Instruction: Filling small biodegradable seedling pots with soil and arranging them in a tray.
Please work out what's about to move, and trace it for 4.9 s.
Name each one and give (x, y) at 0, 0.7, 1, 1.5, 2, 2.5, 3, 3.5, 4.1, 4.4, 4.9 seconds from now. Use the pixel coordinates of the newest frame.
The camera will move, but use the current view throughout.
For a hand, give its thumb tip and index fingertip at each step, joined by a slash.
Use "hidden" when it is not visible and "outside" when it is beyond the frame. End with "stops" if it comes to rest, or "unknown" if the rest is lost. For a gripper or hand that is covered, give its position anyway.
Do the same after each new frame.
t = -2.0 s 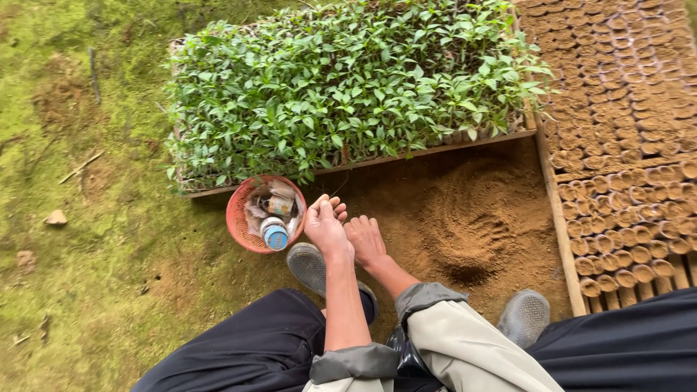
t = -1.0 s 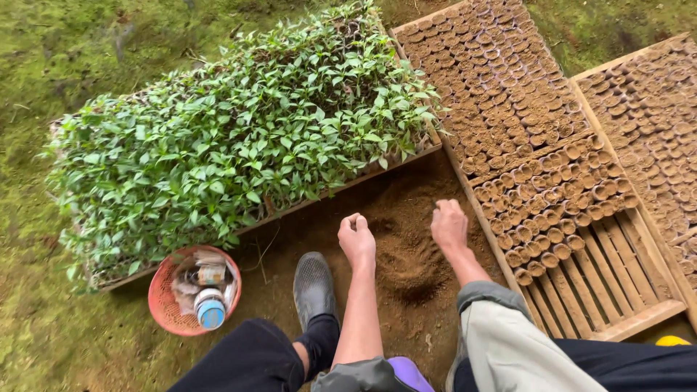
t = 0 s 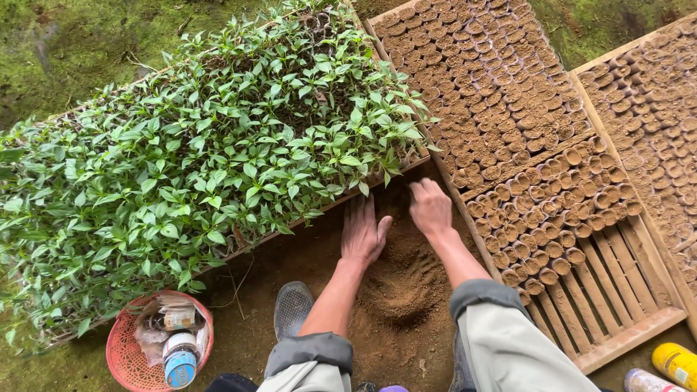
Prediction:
small flat metal scraper: (411, 188) (434, 222) (444, 236) (461, 259) (459, 249) (461, 245) hidden hidden (416, 207) hidden hidden
left hand: (390, 218)/(371, 197) (410, 267)/(392, 241) (409, 273)/(391, 251) (421, 268)/(409, 248) (415, 265)/(406, 246) (413, 261)/(405, 243) (413, 257)/(404, 240) (386, 246)/(363, 229) (387, 238)/(364, 218) (403, 258)/(390, 237) (398, 267)/(382, 242)
right hand: (417, 192)/(412, 189) (447, 224)/(446, 223) (440, 235)/(438, 234) (457, 263)/(468, 264) (453, 255)/(462, 253) (460, 254)/(463, 254) (456, 222)/(456, 221) (454, 213)/(454, 215) (417, 206)/(413, 206) (411, 245)/(412, 248) (414, 257)/(410, 252)

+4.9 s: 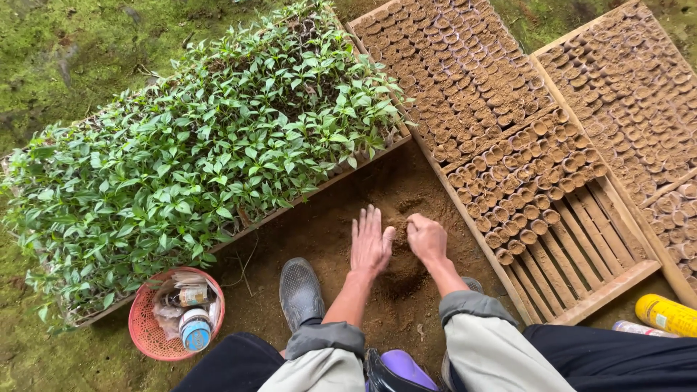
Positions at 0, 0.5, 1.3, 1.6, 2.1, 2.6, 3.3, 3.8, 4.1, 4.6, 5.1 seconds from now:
small flat metal scraper: hidden hidden hidden (356, 281) (392, 286) (409, 290) hidden hidden hidden hidden hidden
left hand: (392, 228)/(377, 211) (375, 223)/(363, 211) (334, 220)/(331, 210) (325, 220)/(326, 211) (328, 216)/(330, 207) (346, 217)/(345, 209) (365, 218)/(356, 215) (384, 217)/(363, 212) (388, 221)/(366, 213) (375, 201)/(353, 194) (373, 185)/(352, 174)
right hand: (408, 226)/(405, 222) (398, 285)/(397, 288) (385, 263)/(386, 267) (360, 280)/(363, 283) (402, 286)/(407, 288) (419, 286)/(421, 291) (430, 247)/(429, 251) (448, 218)/(445, 219) (426, 215)/(421, 218) (430, 179)/(431, 182) (401, 160)/(398, 159)

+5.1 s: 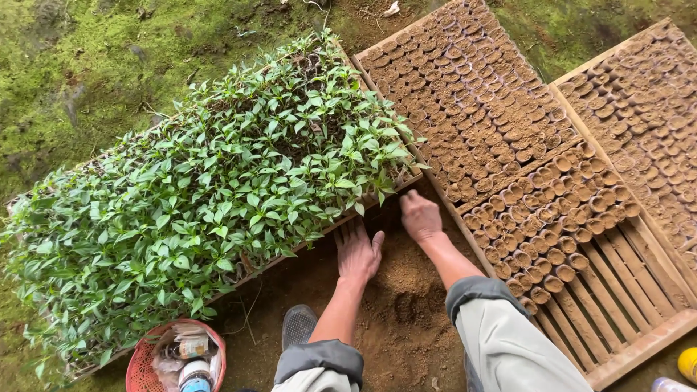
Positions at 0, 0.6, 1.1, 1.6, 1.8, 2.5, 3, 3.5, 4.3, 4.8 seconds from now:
small flat metal scraper: hidden hidden (420, 236) (429, 355) (422, 368) stops
left hand: (379, 236)/(357, 222) (385, 262)/(369, 241) (368, 275)/(356, 261) (374, 277)/(374, 281) (381, 283)/(385, 286) (342, 245)/(356, 229) (409, 276)/(403, 257) (464, 278)/(480, 259) (424, 266)/(434, 241) (417, 262)/(423, 231)
right hand: (408, 205)/(405, 204) (420, 234)/(418, 237) (423, 251)/(425, 246) (443, 366)/(437, 359) (433, 350)/(427, 353) (606, 278)/(566, 259) (455, 287)/(424, 271) (463, 273)/(466, 273) (492, 276)/(468, 251) (555, 268)/(535, 237)

